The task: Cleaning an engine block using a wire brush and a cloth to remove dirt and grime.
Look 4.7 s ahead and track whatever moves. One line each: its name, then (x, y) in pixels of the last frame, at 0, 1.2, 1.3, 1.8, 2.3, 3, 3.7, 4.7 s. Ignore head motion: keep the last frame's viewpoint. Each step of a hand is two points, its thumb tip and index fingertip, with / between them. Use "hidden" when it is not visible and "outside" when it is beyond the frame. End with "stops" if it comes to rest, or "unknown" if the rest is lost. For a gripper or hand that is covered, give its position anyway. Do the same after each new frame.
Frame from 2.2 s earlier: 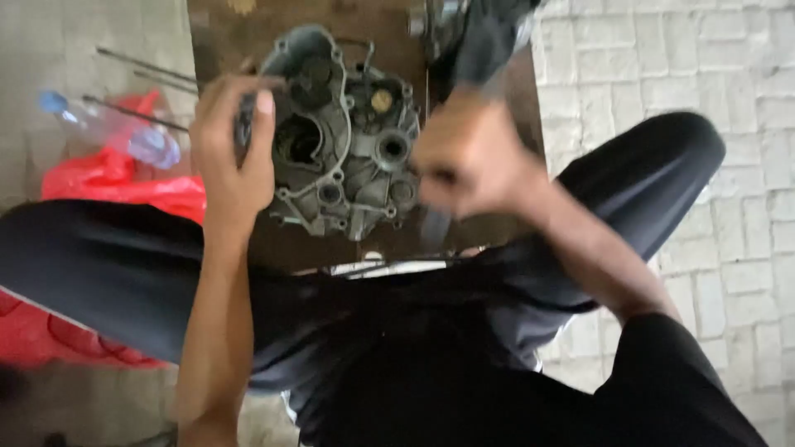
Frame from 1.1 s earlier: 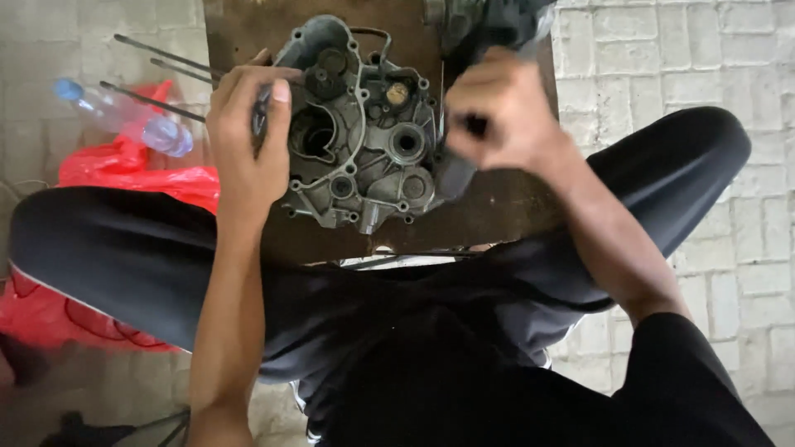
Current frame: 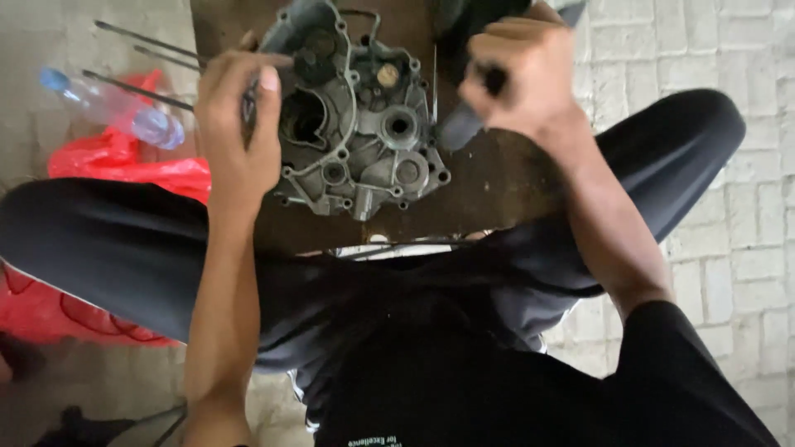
dark wire brush: (497, 84) (494, 135) (500, 117) (507, 126) (488, 124) (512, 93) (523, 61) (484, 137)
left hand: (276, 76)/(286, 67) (274, 87)/(253, 65) (274, 98)/(250, 75) (273, 107)/(244, 118) (270, 90)/(242, 130) (263, 86)/(241, 118) (282, 96)/(263, 47) (319, 118)/(246, 69)
right hand: (472, 77)/(490, 76) (456, 165)/(466, 130) (454, 143)/(469, 113) (485, 111)/(504, 118) (475, 116)/(489, 112) (494, 85)/(516, 86) (514, 44)/(529, 51) (461, 120)/(454, 118)

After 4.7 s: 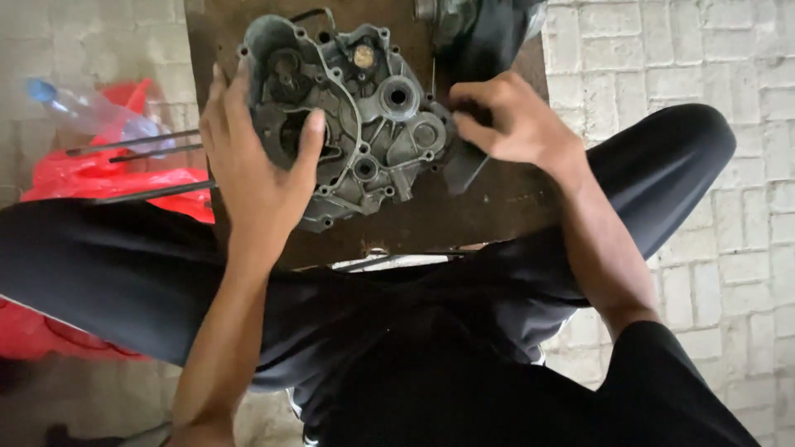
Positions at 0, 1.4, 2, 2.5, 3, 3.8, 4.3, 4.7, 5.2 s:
dark wire brush: (484, 139) (431, 156) (429, 177) (444, 126) (434, 161) (477, 104) (441, 95) (453, 143) (476, 145)
left hand: (320, 119)/(247, 68) (248, 92)/(221, 48) (241, 91)/(217, 52) (246, 97)/(241, 74) (250, 99)/(228, 59) (239, 89)/(229, 57) (243, 89)/(239, 60) (242, 89)/(230, 58) (246, 99)/(239, 72)
right hand: (462, 122)/(454, 120) (403, 169)/(414, 158) (408, 199)/(408, 186) (425, 125)/(450, 111) (410, 172)/(428, 162) (509, 14)/(491, 84) (419, 121)/(433, 83) (434, 122)/(450, 137) (457, 115)/(464, 129)

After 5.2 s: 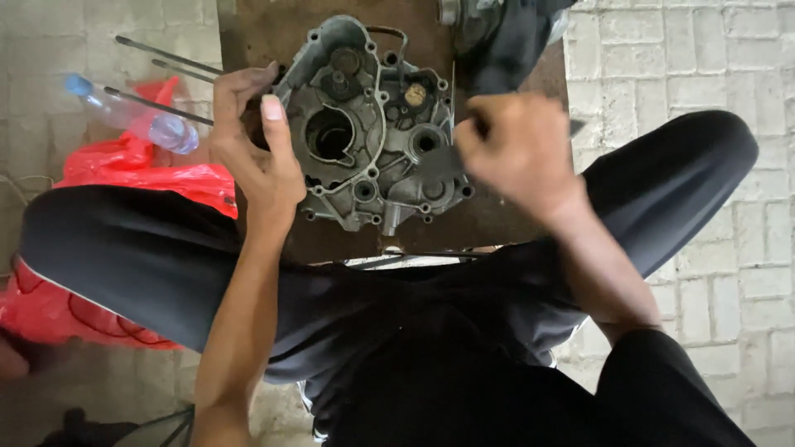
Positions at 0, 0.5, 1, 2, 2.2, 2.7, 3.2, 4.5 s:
dark wire brush: (491, 150) (470, 158) (500, 144) (508, 130) (539, 100) (513, 91) (452, 120) (461, 123)
left hand: (274, 102)/(267, 77) (272, 102)/(269, 75) (272, 104)/(263, 78) (263, 104)/(262, 79) (259, 102)/(264, 82) (257, 93)/(268, 74) stops
right hand: (473, 121)/(480, 134) (443, 135)/(467, 146) (474, 113)/(481, 122) (493, 102)/(504, 119) (555, 46)/(539, 89) (574, 50)/(487, 100) (421, 141)/(433, 133) (427, 146)/(425, 115)

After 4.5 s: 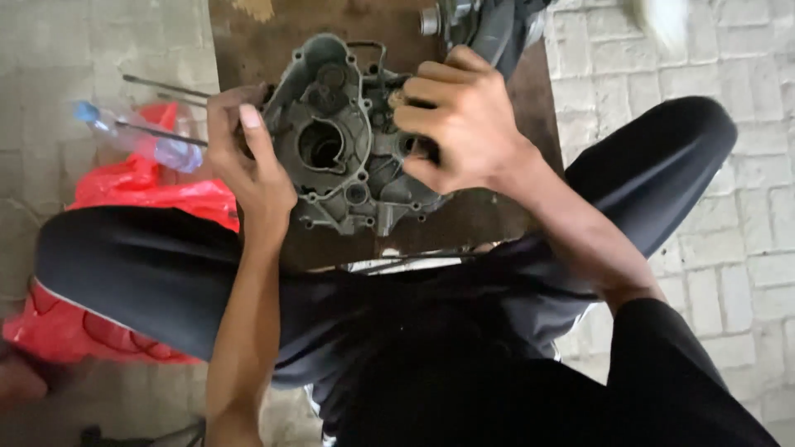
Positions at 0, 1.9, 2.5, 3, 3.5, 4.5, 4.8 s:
dark wire brush: (445, 129) (490, 121) (421, 130) (366, 122) (392, 100) (364, 150) (371, 144)
left hand: (251, 113)/(258, 94) (255, 117)/(260, 103) (238, 116)/(256, 102) (220, 114)/(263, 102) stops
right hand: (415, 152)/(410, 123) (506, 72)/(483, 101) (401, 132)/(424, 135) (330, 164)/(337, 153) (353, 140)/(363, 138) (327, 187)/(339, 178) (331, 184)/(339, 174)

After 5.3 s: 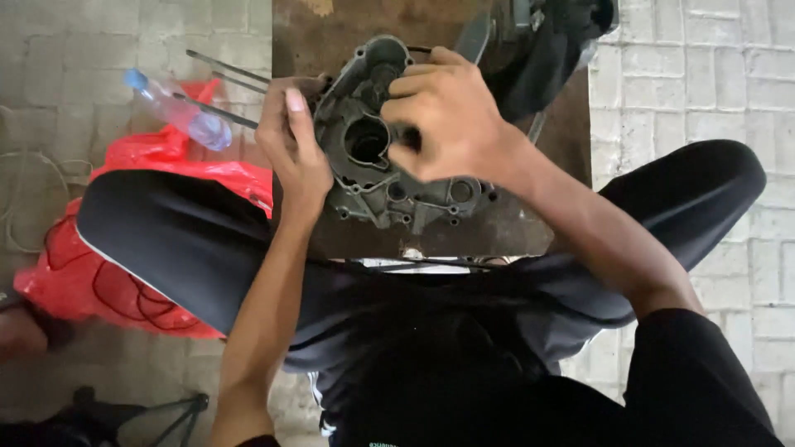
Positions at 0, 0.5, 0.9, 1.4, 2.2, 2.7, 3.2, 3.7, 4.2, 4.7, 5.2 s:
grey metal engine block: (397, 142) (398, 140) (396, 144) (397, 146) (401, 142) (401, 146) (400, 147) (399, 143) (406, 145) (416, 150) (405, 148)
dark wire brush: (441, 93) (430, 111) (432, 108) (446, 94) (527, 102) (555, 143) (531, 124) (528, 122) (518, 125) (515, 128) (500, 135)
left hand: (296, 95)/(320, 92) (296, 88)/(321, 104) (297, 99)/(317, 91) (298, 104)/(317, 96) (337, 110)/(322, 95) (337, 104)/(318, 68) (255, 74)/(260, 69) (170, 85)/(186, 83) (221, 92)/(230, 88) (221, 119)/(209, 110) (220, 92)/(123, 100)
right hand: (403, 156)/(410, 145) (386, 161)/(389, 154) (399, 154)/(404, 145) (400, 146)/(414, 139) (506, 75)/(518, 107) (577, 103)/(551, 134) (505, 141)/(512, 125) (495, 146)/(505, 127) (490, 152)/(496, 128) (491, 151)/(496, 134) (464, 189)/(489, 122)

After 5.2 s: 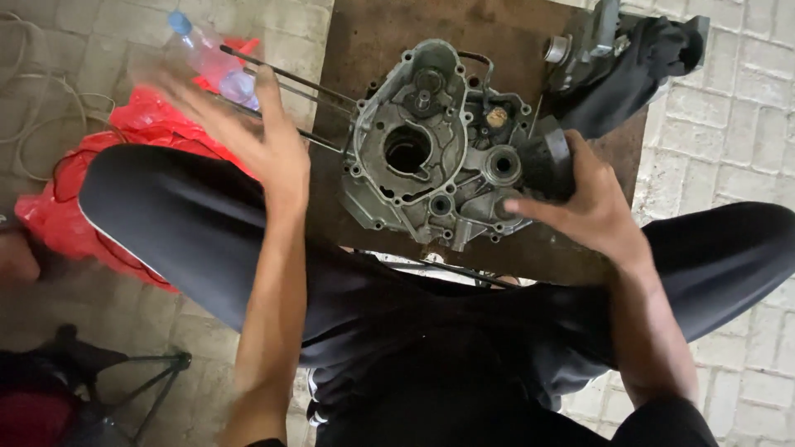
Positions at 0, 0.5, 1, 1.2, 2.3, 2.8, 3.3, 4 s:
grey metal engine block: (439, 153) (429, 160) (445, 168) stops
dark wire brush: (549, 164) (543, 193) (580, 191) (578, 190) (537, 163) (480, 194) (468, 187) (499, 165)
left hand: (267, 68)/(165, 62) (350, 111)/(372, 74) (412, 129)/(411, 94) (407, 136)/(400, 121) (409, 116)/(408, 101) stops
right hand: (501, 213)/(539, 148) (500, 236)/(537, 174) (527, 218)/(570, 171) (539, 216)/(571, 169) (505, 143)/(510, 139) (431, 204)/(444, 208) (414, 215)/(427, 210) (448, 189)/(467, 190)

